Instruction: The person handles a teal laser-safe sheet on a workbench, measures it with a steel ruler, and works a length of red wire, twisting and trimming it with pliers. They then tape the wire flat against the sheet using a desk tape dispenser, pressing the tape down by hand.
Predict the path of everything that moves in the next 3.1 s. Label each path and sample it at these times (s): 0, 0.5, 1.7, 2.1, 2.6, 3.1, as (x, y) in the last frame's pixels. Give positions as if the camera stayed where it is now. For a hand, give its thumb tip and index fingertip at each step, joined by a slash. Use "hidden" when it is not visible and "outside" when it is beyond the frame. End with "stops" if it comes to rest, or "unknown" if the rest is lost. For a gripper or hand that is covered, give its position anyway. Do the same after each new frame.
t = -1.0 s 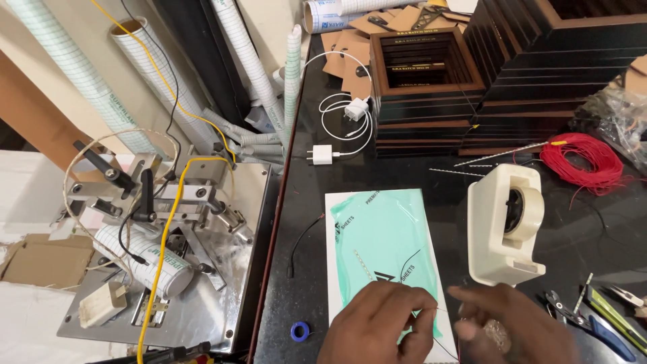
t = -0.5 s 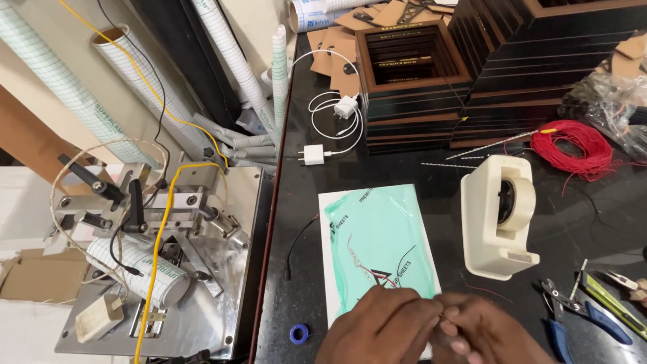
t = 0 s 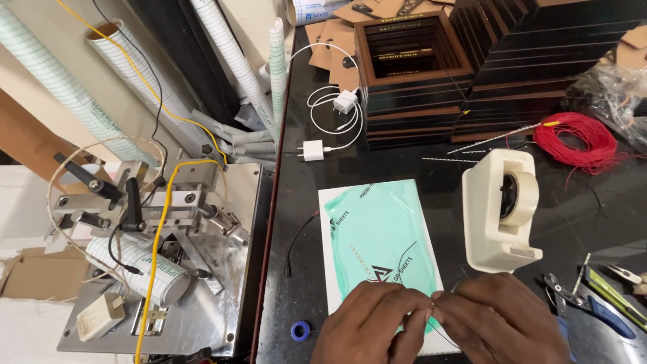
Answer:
LED strip with thin red wire lead: (371, 275) (369, 275) (373, 276) (376, 284) (379, 288) (380, 293)
left hand: (425, 315)/(419, 308) (420, 318)/(416, 310) (434, 328)/(425, 319) (428, 328)/(417, 322) (424, 338)/(401, 339) (431, 341)/(417, 334)
right hand: (435, 312)/(443, 296) (465, 316)/(460, 308) (459, 321)/(453, 332) (442, 325)/(442, 312) (435, 330)/(443, 329) (448, 314)/(449, 328)

